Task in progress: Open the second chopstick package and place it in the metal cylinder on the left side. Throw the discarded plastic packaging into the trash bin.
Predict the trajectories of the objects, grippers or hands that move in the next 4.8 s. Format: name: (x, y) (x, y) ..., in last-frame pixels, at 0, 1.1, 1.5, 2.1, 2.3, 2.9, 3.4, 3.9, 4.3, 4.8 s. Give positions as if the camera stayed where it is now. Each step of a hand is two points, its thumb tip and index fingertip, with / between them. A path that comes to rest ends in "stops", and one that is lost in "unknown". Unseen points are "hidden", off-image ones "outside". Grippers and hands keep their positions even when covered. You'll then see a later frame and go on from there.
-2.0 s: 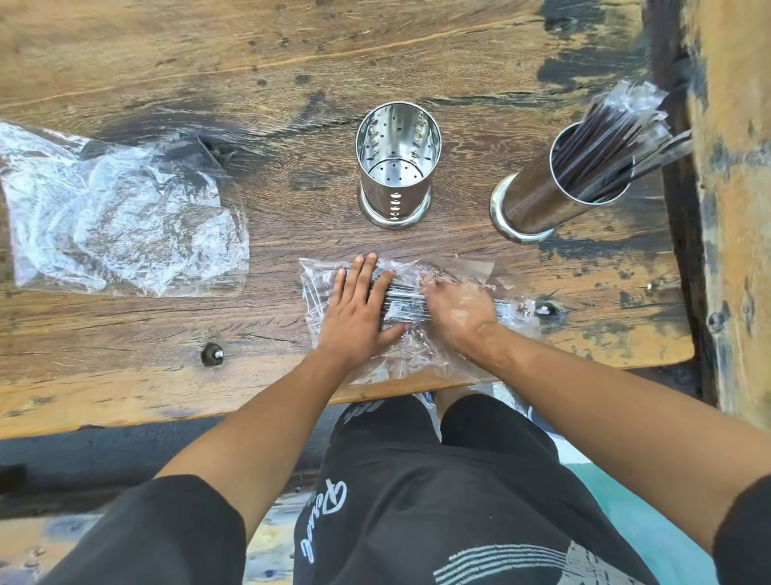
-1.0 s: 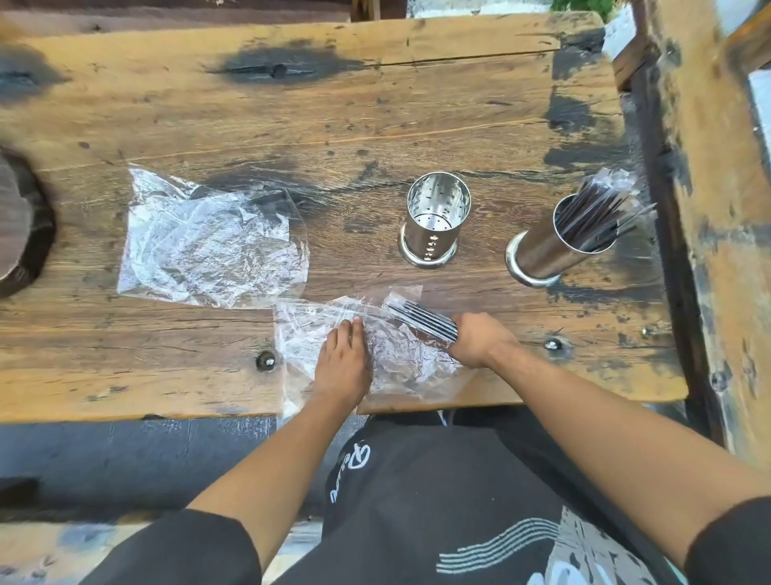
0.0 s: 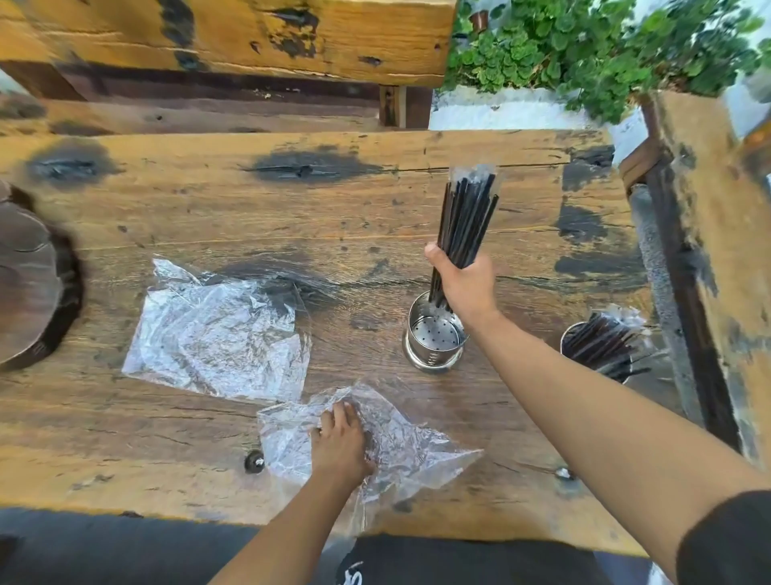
bundle of wrapped black chopsticks: (461, 239) (449, 288) stops
clear plastic bag: (359, 449) (358, 447) (361, 447) (372, 465) (394, 454) (398, 456) (390, 462) (428, 511) outside outside
clear plastic bag: (220, 334) (220, 334) (220, 334) (220, 334) (220, 334) (219, 336) (237, 338) (306, 419) (465, 500) outside
left hand: (375, 459)/(341, 399) (376, 459)/(340, 398) (378, 460)/(342, 401) (387, 451)/(363, 435) (369, 461)/(362, 440) (239, 384)/(232, 356) (254, 364)/(243, 329) (308, 446)/(309, 422) (456, 516)/(462, 493) outside
right hand: (427, 248)/(432, 257) (432, 301)/(456, 288) (473, 284)/(465, 287) (441, 412)/(433, 401) (400, 467)/(390, 445) (363, 472)/(401, 413) (367, 477)/(392, 434) (424, 522)/(422, 503) outside outside

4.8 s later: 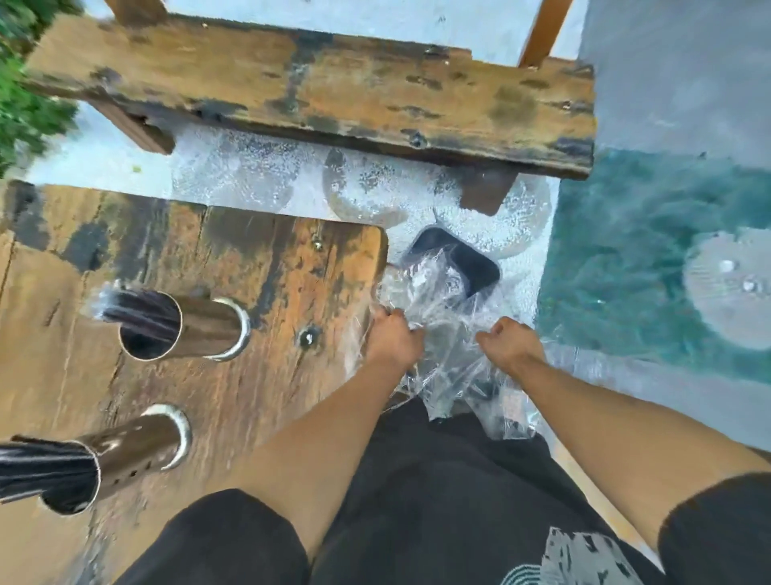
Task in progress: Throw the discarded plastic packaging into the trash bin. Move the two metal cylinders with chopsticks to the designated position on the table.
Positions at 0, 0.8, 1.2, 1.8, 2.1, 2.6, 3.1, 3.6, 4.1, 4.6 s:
clear plastic bag: (484, 368) (476, 282) (472, 286) (453, 292) (456, 288) (457, 277) (457, 277) (457, 277) hidden hidden
clear plastic bag: (407, 320) (429, 254) (437, 265) (433, 271) (434, 266) (438, 272) (438, 272) (438, 272) hidden hidden
left hand: (412, 330)/(402, 329) (446, 259)/(433, 258) (443, 263)/(439, 270) (446, 272)/(438, 273) (445, 267)/(438, 268) (449, 272)/(440, 280) (439, 290)/(433, 305) (362, 351)/(370, 363) (306, 451)/(312, 457) (237, 488)/(243, 489)
right hand: (481, 332)/(494, 335) (474, 268)/(474, 270) (469, 271)/(466, 271) (452, 279)/(458, 281) (456, 280)/(462, 282) (464, 284)/(463, 294) (466, 300)/(464, 311) (434, 337)/(440, 345) (355, 370)/(364, 375) (269, 397)/(282, 403)

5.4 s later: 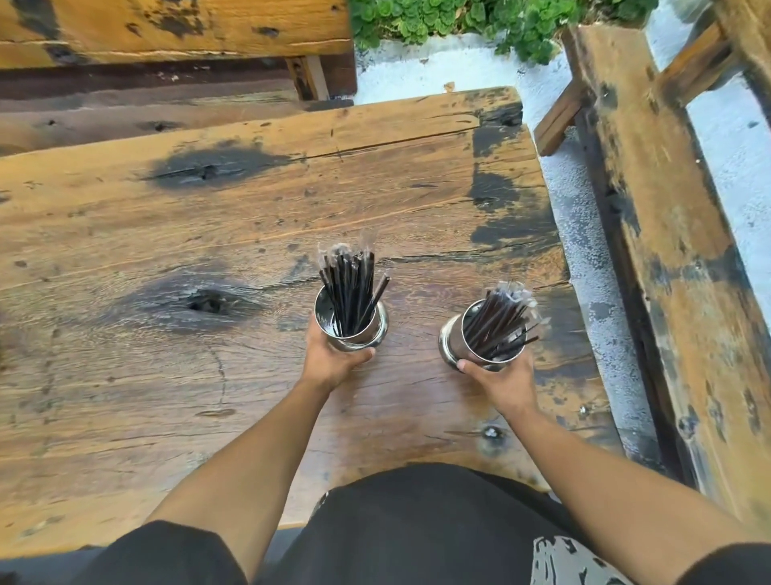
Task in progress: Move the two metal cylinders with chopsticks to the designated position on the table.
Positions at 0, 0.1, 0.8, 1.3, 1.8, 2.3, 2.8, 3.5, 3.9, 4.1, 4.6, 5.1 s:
bundle of wrapped black chopsticks: (349, 292) (353, 291) (341, 312) (267, 417) (117, 531) outside outside outside outside outside outside outside
perforated metal cylinder: (351, 323) (353, 321) (344, 343) (287, 433) (179, 518) outside outside outside outside outside outside outside
metal cylinder with brown chopsticks: (482, 337) (481, 331) (459, 343) (382, 387) (251, 468) (75, 573) outside outside outside outside outside outside
left hand: (373, 355)/(338, 314) (375, 351)/(340, 310) (370, 372)/(344, 344) (321, 456)/(298, 439) (207, 541)/(160, 529) outside outside outside outside outside outside outside
right hand: (457, 363)/(491, 339) (456, 356)/(490, 333) (439, 371)/(468, 336) (373, 430)/(392, 366) (239, 523)/(255, 440) outside/(86, 528) outside outside outside outside outside outside

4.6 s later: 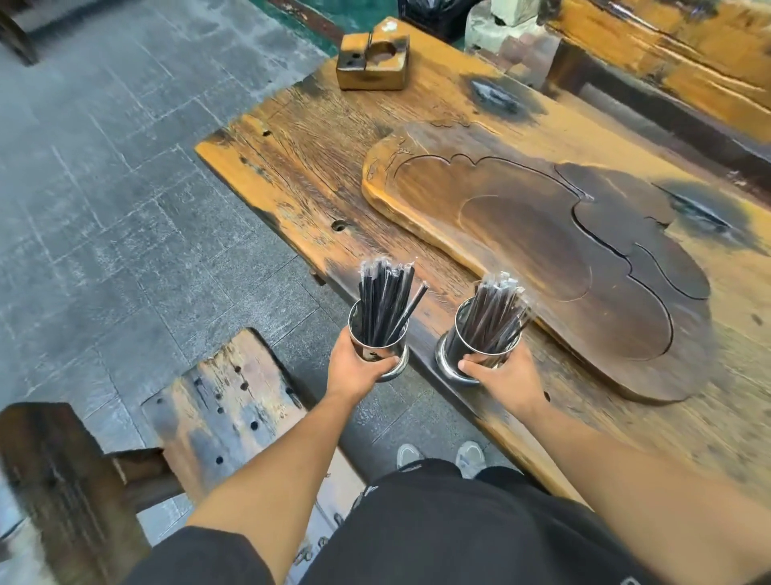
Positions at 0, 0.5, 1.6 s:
bundle of wrapped black chopsticks: (384, 303) (422, 216) (526, 174)
perforated metal cylinder: (378, 338) (416, 250) (503, 195)
metal cylinder with brown chopsticks: (479, 340) (497, 275) (565, 231)
left hand: (401, 359)/(371, 329) (433, 276)/(410, 249) (505, 215)/(501, 190)
right hand: (460, 364)/(482, 335) (478, 300)/(504, 268) (536, 236)/(571, 235)

